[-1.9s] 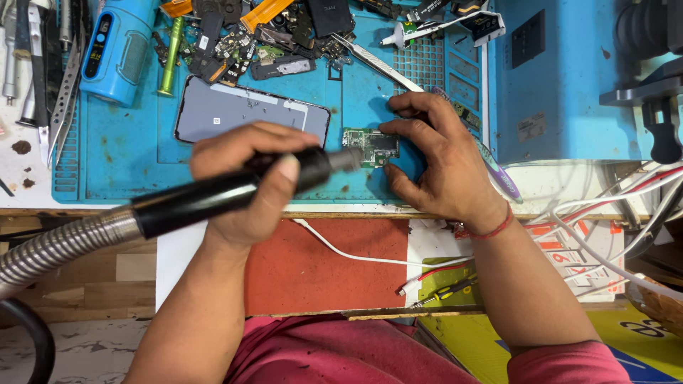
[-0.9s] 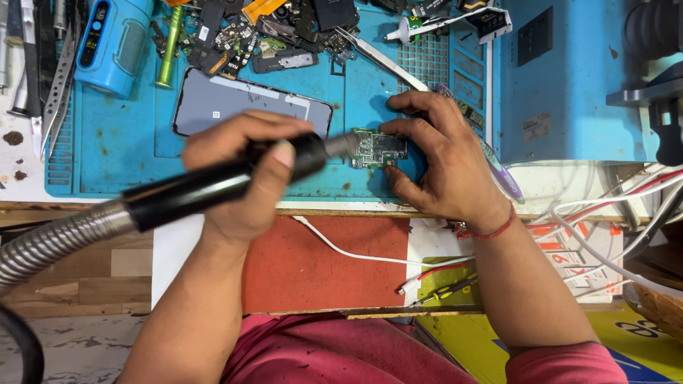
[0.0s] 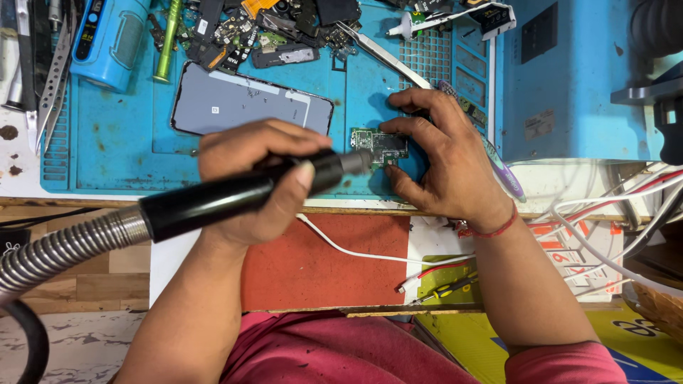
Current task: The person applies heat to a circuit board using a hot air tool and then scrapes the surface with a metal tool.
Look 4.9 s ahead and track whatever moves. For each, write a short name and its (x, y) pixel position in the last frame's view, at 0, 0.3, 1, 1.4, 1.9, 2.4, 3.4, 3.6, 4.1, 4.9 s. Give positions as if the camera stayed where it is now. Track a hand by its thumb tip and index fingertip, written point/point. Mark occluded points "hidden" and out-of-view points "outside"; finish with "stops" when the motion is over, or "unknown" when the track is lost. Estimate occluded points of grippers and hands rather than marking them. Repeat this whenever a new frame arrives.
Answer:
black hot air gun: (243, 192) (226, 186) (234, 190) (237, 193) (223, 190) (229, 188) (238, 186) (181, 197) outside outside
small green circuit board: (379, 146) (378, 148) (378, 148) (378, 148) (377, 149) (376, 149) (378, 155) (388, 163) (384, 151) (379, 157)
left hand: (307, 162)/(304, 146) (294, 156)/(294, 143) (299, 155)/(297, 144) (304, 163)/(301, 153) (289, 157)/(290, 143) (293, 154)/(291, 145) (287, 156)/(278, 128) (224, 176)/(185, 157) outside outside
right hand: (394, 173)/(388, 130) (393, 172)/(386, 129) (393, 173)/(386, 130) (394, 174)/(387, 131) (395, 175)/(387, 131) (393, 175)/(386, 132) (393, 177)/(389, 134) (400, 181)/(395, 144) (400, 164)/(394, 124) (397, 169)/(390, 131)

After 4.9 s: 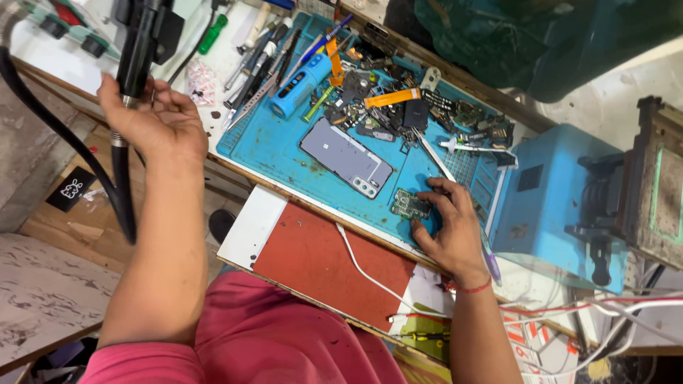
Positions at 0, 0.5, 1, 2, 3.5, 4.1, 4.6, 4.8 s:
black hot air gun: (139, 45) hidden hidden hidden outside stops
small green circuit board: (411, 206) (421, 205) (429, 200) (431, 199) (435, 198) (439, 193) (429, 193) (429, 194)
purple toothbrush: (488, 251) (481, 229) (457, 249) (420, 238) (417, 231) (423, 225) (411, 221) (410, 223)
left hand: (95, 77)/(143, 83) (360, 212)/(350, 199) (415, 221)/(422, 204) (415, 220)/(413, 200) (421, 217)/(415, 201) (415, 212)/(414, 192) (410, 209)/(405, 193) (411, 211)/(405, 195)
right hand: (417, 223)/(421, 197) (482, 238)/(495, 216) (471, 247)/(479, 221) (443, 256)/(445, 216) (426, 257)/(440, 211) (428, 251)/(436, 211) (421, 248)/(430, 208) (425, 253)/(434, 213)

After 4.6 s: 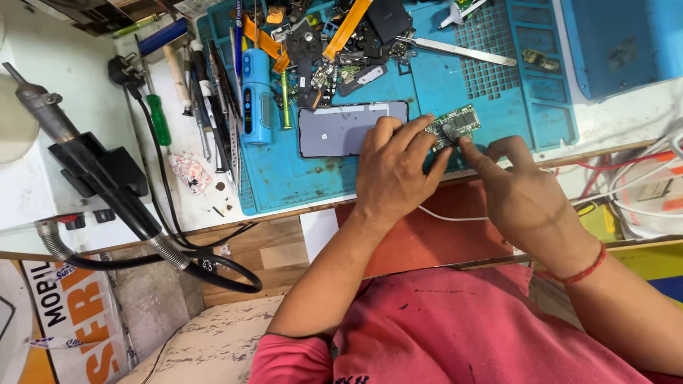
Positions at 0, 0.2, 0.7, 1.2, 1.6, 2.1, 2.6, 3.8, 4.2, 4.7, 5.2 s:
small green circuit board: (454, 127) (453, 129) (442, 130) (440, 127) (442, 129) (442, 130) (440, 117) (436, 131) (442, 130) (446, 130) (448, 132)
purple toothbrush: (462, 143) (464, 145) (445, 156) (451, 147) (442, 152) (445, 151) (448, 127) (447, 159) (443, 147) (435, 151) (442, 158)
left hand: (447, 152)/(429, 142) (449, 154)/(431, 144) (435, 158)/(419, 140) (431, 158)/(417, 140) (431, 159)/(417, 141) (432, 156)/(416, 146) (429, 157)/(424, 142) (429, 163)/(424, 129) (428, 162)/(422, 121) (429, 158)/(424, 115) (433, 158)/(425, 119)
right hand: (487, 179)/(467, 134) (496, 179)/(476, 134) (470, 184)/(447, 136) (486, 172)/(454, 132) (483, 169)/(449, 135) (479, 176)/(454, 134) (481, 150)/(450, 115) (474, 190)/(454, 147) (478, 171)/(447, 135) (473, 189)/(443, 141) (474, 183)/(452, 141)

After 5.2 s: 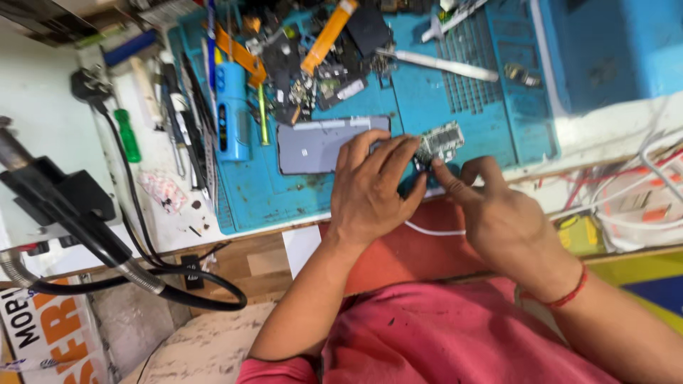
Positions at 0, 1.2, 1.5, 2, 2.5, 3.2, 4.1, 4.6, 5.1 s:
purple toothbrush: (433, 170) (441, 151) (453, 150) (461, 141) (464, 142) (456, 132) (467, 102) (469, 130) (453, 137)
left hand: (425, 170)/(416, 131) (427, 167)/(423, 147) (426, 167)/(419, 148) (426, 166)/(423, 146) (427, 167)/(421, 147) (427, 165)/(421, 147) (429, 162)/(419, 130) (432, 165)/(426, 136) (425, 165)/(418, 136)
right hand: (466, 195)/(444, 152) (483, 191)/(454, 146) (489, 187)/(460, 136) (484, 173)/(462, 123) (476, 188)/(459, 132) (493, 168)/(454, 130) (501, 128)/(474, 107) (506, 176)/(472, 130) (481, 180)/(449, 141)

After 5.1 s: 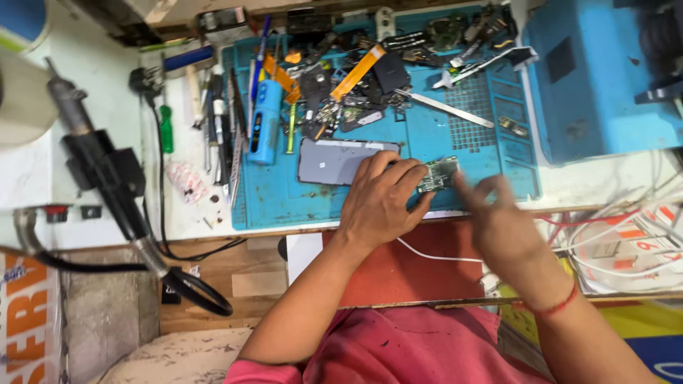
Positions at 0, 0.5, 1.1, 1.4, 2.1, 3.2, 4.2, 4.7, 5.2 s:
small green circuit board: (437, 175) (433, 175) (441, 171) (441, 172) (437, 151) (449, 179) stops
purple toothbrush: (457, 175) (447, 166) (446, 195) (454, 178) (405, 207) (475, 175) (473, 173) (452, 172) (481, 167)
left hand: (431, 197)/(426, 171) (429, 199)/(425, 172) (431, 195)/(424, 169) (429, 196)/(425, 169) (423, 181)/(400, 141) (450, 202)/(425, 173) (446, 201)/(431, 169) (445, 196)/(433, 157) (441, 192)/(431, 146)
right hand: (480, 216)/(453, 178) (468, 218)/(452, 170) (468, 234)/(455, 191) (475, 217)/(460, 172) (434, 256)/(404, 216) (503, 217)/(482, 178) (519, 198)/(480, 167) (497, 188)/(457, 166) (516, 188)/(476, 159)

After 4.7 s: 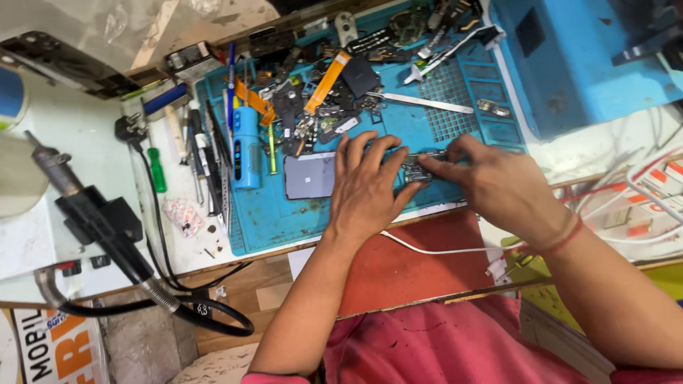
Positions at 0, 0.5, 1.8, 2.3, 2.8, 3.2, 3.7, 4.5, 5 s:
purple toothbrush: (427, 162) (454, 153) (447, 155) (423, 158) (439, 156) (430, 156) (425, 166) (443, 178) (438, 170)
right hand: (473, 172)/(430, 156) (492, 168)/(448, 146) (487, 173)/(446, 149) (462, 170)/(423, 155) (476, 173)/(437, 152) (462, 185)/(431, 158) (466, 188)/(431, 155) (476, 206)/(450, 171) (456, 204)/(436, 170)

